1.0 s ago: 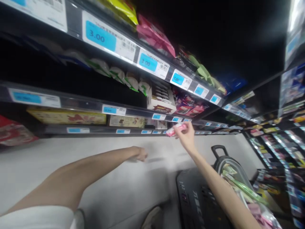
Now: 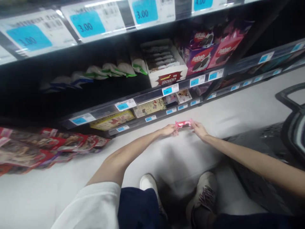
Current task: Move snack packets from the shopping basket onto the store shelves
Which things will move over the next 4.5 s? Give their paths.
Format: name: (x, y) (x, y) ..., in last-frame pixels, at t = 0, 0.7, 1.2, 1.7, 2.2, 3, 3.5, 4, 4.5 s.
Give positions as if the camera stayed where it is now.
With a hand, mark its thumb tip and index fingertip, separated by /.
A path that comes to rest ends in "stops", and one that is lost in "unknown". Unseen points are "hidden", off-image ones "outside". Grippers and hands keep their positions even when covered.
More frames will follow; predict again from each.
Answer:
small pink Nabati wafer packet: (184, 125) (184, 124) (184, 123) (185, 123) (181, 123) (180, 120) (181, 120) (181, 123) (184, 123)
left hand: (180, 128)/(179, 132) (177, 120)/(177, 124) (176, 121)/(175, 124) (179, 126)/(182, 120) (180, 127)/(182, 121) (180, 126)/(179, 117) (184, 126)/(179, 117) (182, 126)/(179, 119) (182, 128)/(180, 114)
right hand: (189, 120)/(188, 125) (192, 122)/(192, 129) (191, 121)/(191, 128) (190, 121)/(190, 126) (185, 121)/(185, 123) (185, 121)/(188, 120) (185, 120)/(189, 119) (185, 120)/(186, 118) (185, 129)/(185, 121)

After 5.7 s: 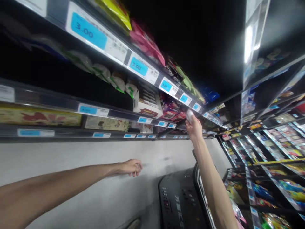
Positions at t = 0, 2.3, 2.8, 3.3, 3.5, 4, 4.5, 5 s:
long light green snack packet: (211, 177) (211, 177) (212, 178) (200, 149) (164, 145) (137, 156) stops
right hand: (192, 115)/(192, 117) (216, 188)/(212, 181) (223, 187)/(219, 181) (202, 157)/(200, 152) (167, 151)/(164, 149) (146, 158)/(143, 153) (148, 161)/(147, 155) (148, 161)/(147, 154)

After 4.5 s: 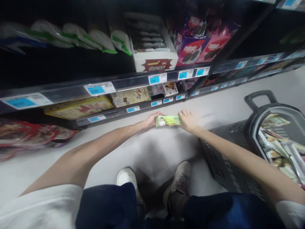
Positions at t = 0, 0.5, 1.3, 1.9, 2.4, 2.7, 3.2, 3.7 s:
left hand: (160, 112)/(164, 116) (160, 110)/(164, 115) (158, 106)/(160, 110) (162, 115)/(162, 114) (162, 115)/(162, 114) (161, 113)/(161, 114) (160, 110)/(162, 115) (164, 128)/(167, 118)
right hand: (181, 122)/(179, 117) (181, 122)/(179, 116) (177, 125)/(174, 122) (179, 126)/(173, 125) (179, 126)/(175, 124) (179, 126)/(175, 124) (178, 123)/(175, 127) (180, 126)/(175, 118)

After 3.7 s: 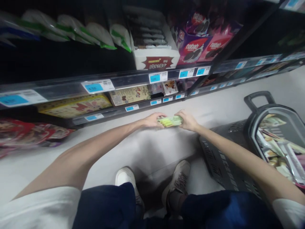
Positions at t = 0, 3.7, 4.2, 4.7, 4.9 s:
slim white and brown snack bar: hidden hidden hidden (273, 105) (186, 118)
right hand: (180, 124)/(175, 116) outside (287, 150)/(282, 139) (282, 74)/(274, 57) (181, 100)/(180, 90)

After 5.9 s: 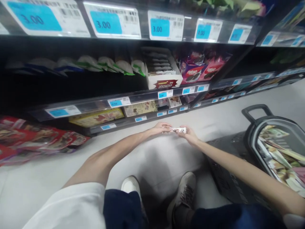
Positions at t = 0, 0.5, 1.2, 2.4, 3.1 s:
left hand: (173, 130)/(172, 128) (170, 126)/(170, 128) (169, 125)/(169, 128) (170, 138)/(172, 134) (170, 136)/(171, 133)
right hand: (177, 133)/(180, 127) (177, 137)/(180, 133) (180, 134)/(181, 129) (182, 128)/(183, 137) (180, 130)/(182, 134)

